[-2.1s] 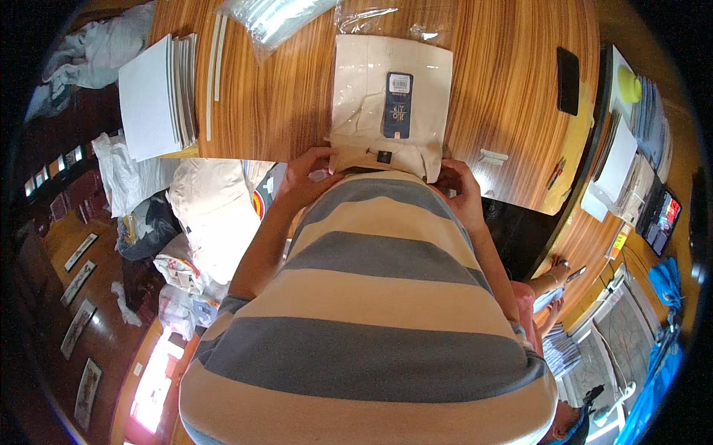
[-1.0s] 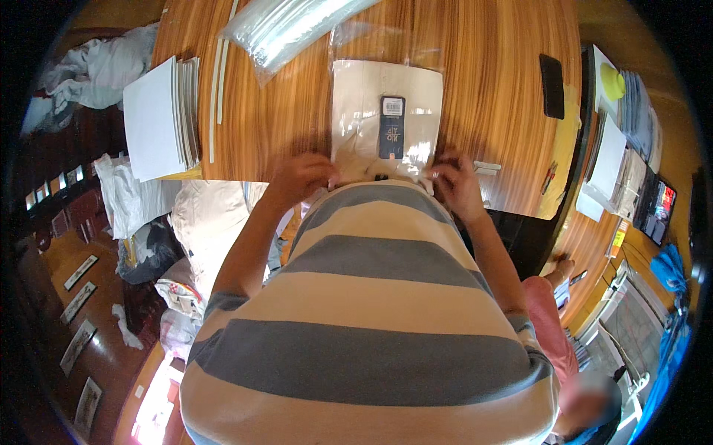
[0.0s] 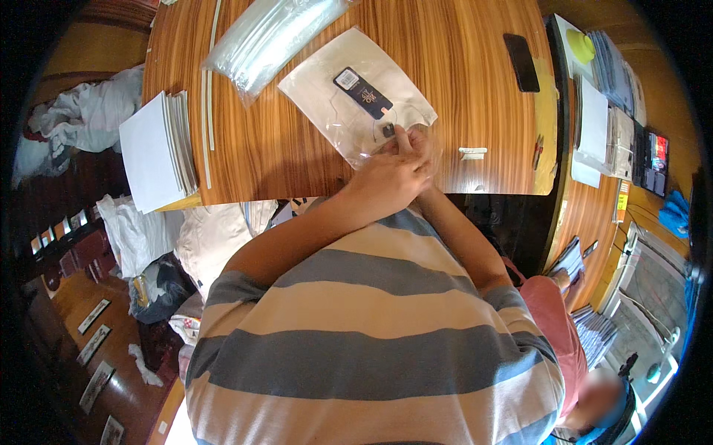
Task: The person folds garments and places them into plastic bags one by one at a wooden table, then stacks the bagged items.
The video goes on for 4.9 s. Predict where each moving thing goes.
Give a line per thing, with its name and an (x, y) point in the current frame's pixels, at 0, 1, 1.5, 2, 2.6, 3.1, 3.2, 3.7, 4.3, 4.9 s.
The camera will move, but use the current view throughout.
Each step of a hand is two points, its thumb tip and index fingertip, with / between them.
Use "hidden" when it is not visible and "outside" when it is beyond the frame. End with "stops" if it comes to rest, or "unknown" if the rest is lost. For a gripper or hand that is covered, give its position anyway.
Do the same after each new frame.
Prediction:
cream shirt in clear plastic bag: (359, 98) (409, 145) (415, 107) (397, 73) (412, 67) stops
left hand: (419, 190)/(433, 163) (396, 185)/(408, 179) (386, 54)/(365, 36) (406, 120)/(429, 94) (435, 134)/(459, 121) (437, 140)/(458, 132) (436, 139)/(453, 131) (436, 134)/(462, 132) stops
right hand: (397, 127)/(393, 143) (452, 219)/(446, 224) (456, 104)/(443, 103) (437, 155)/(441, 143) (454, 145)/(455, 135) (458, 169)/(458, 159) (453, 161)/(454, 153) (448, 168)/(447, 156) (435, 175)/(435, 167) (420, 174)/(419, 165)

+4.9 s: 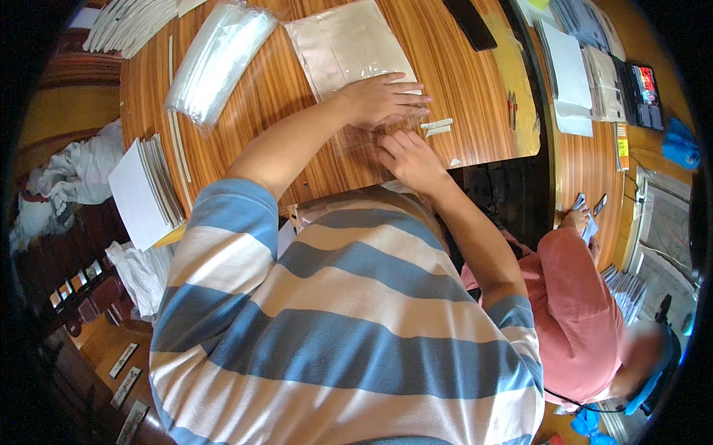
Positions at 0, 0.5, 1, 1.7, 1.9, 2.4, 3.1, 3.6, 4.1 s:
cream shirt in clear plastic bag: (352, 58) (352, 59) (352, 58) (350, 60) (349, 60) (348, 80) (348, 92) (347, 90) (349, 86)
left hand: (398, 118)/(426, 110) (398, 117)/(427, 110) (399, 117)/(428, 112) (402, 117)/(429, 110) (402, 121)/(429, 112) (328, 203)/(340, 164) (303, 106)/(315, 112) (309, 101)/(304, 110) (350, 108)/(336, 77)
right hand: (386, 162)/(383, 153) (373, 161)/(372, 154) (354, 158)/(352, 147) (358, 183)/(351, 171) (372, 187)/(363, 171) (415, 176)/(400, 150) (401, 93)/(401, 104) (403, 85)/(401, 103) (399, 82)/(405, 96)

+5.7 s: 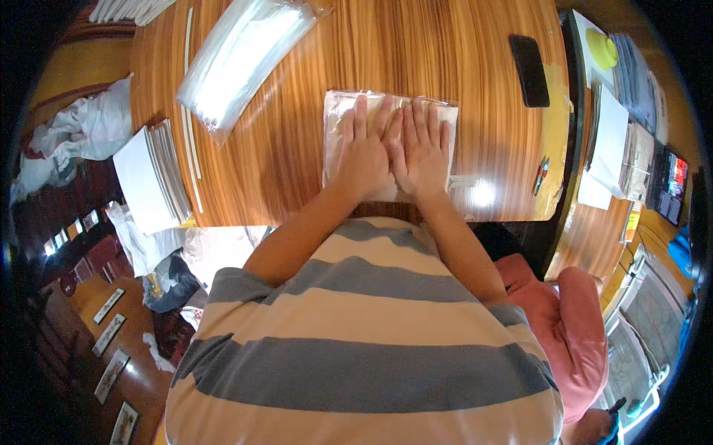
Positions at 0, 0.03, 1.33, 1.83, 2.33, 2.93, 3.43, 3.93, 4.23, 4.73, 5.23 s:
cream shirt in clear plastic bag: (389, 146) (390, 146) (407, 129) (404, 128) (399, 141) (378, 142) (382, 146) (370, 154) (364, 141) (360, 138) (354, 114)
left hand: (397, 149)/(396, 110) (396, 149)/(395, 110) (342, 133)/(327, 111) (398, 119)/(405, 90) (367, 164)/(362, 152) (316, 142)/(312, 121) (337, 152)/(332, 143) (327, 184)/(323, 178) (328, 219)/(326, 186) (322, 198)/(328, 192) (315, 130)/(316, 137)
right hand: (389, 141)/(410, 108) (390, 140)/(411, 108) (406, 180)/(412, 154) (408, 112)/(420, 84) (429, 166)/(434, 156) (457, 148)/(457, 144) (433, 157)/(438, 156) (441, 195)/(439, 192) (431, 211)/(446, 188) (420, 192)/(421, 182) (416, 112)/(411, 116)

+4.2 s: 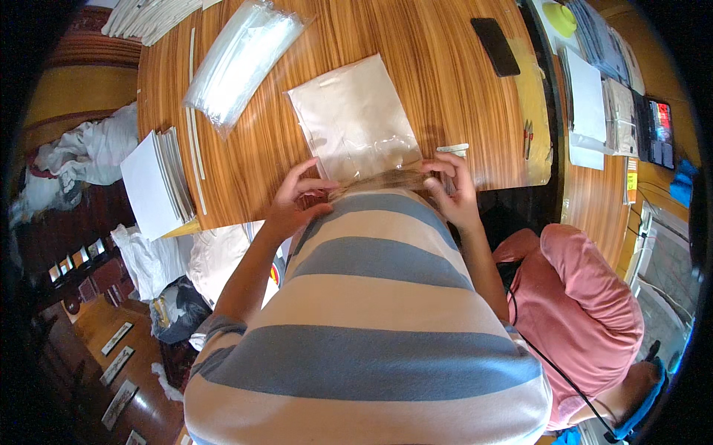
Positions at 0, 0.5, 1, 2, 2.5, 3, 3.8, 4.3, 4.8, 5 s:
cream shirt in clear plastic bag: (354, 122) (351, 123) (344, 107) (343, 100) (334, 101) (358, 121) (360, 117) (370, 119) (371, 87) (379, 65)
left hand: (328, 203)/(324, 173) (321, 187)/(327, 181) (310, 125)/(311, 134) (351, 129)/(339, 102) (356, 137)/(345, 101) (348, 129)/(355, 87) (369, 130)/(355, 85) (344, 134)/(309, 96) (307, 101)/(306, 86) (276, 92)/(268, 78)
right hand: (428, 184)/(438, 159) (414, 169)/(414, 159) (399, 98)/(396, 105) (391, 93)/(394, 109) (351, 97)/(360, 66) (376, 120)/(378, 91) (353, 108)/(367, 74) (355, 97)/(368, 71) (434, 134)/(432, 115) (403, 138)/(391, 106)

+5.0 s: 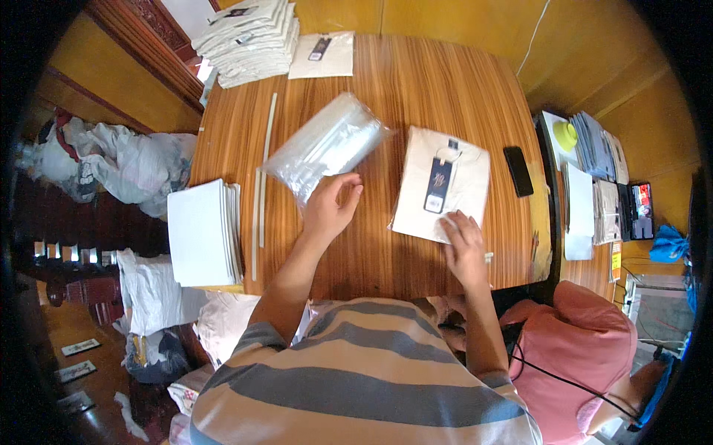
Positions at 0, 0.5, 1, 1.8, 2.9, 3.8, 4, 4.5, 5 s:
cream shirt in clear plastic bag: (442, 186) (423, 115) (375, 56) (380, 55) stops
bundle of clear plastic bags: (326, 148) (322, 161) (322, 172) (310, 172) (310, 172) (310, 172) (310, 172) (335, 181) (336, 175)
stack of folded cream shirts: (250, 42) (250, 42) (250, 42) (250, 42) (219, 59) (192, 135) (192, 137) (200, 134) (200, 134)
folded cream shirt with tag: (239, 16) (239, 16) (239, 16) (239, 16) (221, 44) (182, 123) stops
left hand: (360, 190)/(353, 175) (333, 199)/(321, 164) (329, 220)/(317, 184) (200, 83)/(211, 86) (210, 81)/(224, 80) (177, 162)/(190, 159) (169, 167)/(183, 168) (189, 238)/(189, 237) (184, 234)/(170, 228)
right hand: (450, 245)/(447, 220) (421, 142)/(431, 121) (375, 77)/(383, 59) (313, 24)/(313, 40) (289, 38)/(280, 50) (258, 121)/(253, 126) (256, 120)/(251, 126) (360, 175)/(389, 172) (346, 171)/(356, 168)

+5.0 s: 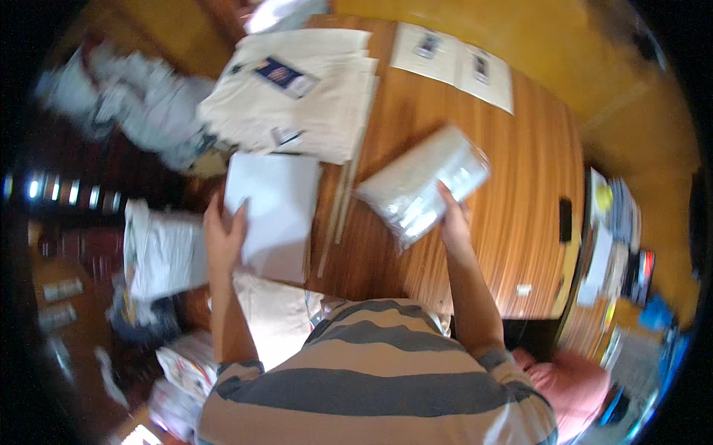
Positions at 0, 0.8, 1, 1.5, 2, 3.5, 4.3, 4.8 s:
bundle of clear plastic bags: (423, 185) (342, 281) (281, 235) (280, 187) (272, 187) (266, 184) stops
folded cream shirt with tag: (285, 78) (285, 78) (285, 78) (285, 78) (285, 78) (440, 259) stops
stack of white sheets: (271, 216) (272, 252) stops
left hand: (242, 210)/(222, 197) (322, 335)/(303, 294) (236, 277)/(246, 223) (288, 203)/(294, 165) (286, 186)/(281, 161) (401, 269)/(402, 252) (394, 268)/(390, 253) (397, 270)/(394, 255)
right hand: (443, 188)/(443, 183) (391, 325)/(377, 248) (315, 275)/(320, 215) (355, 222)/(351, 218) (384, 142)/(385, 142) (471, 256)/(480, 247) (450, 283)/(449, 265) (473, 255)/(479, 238)

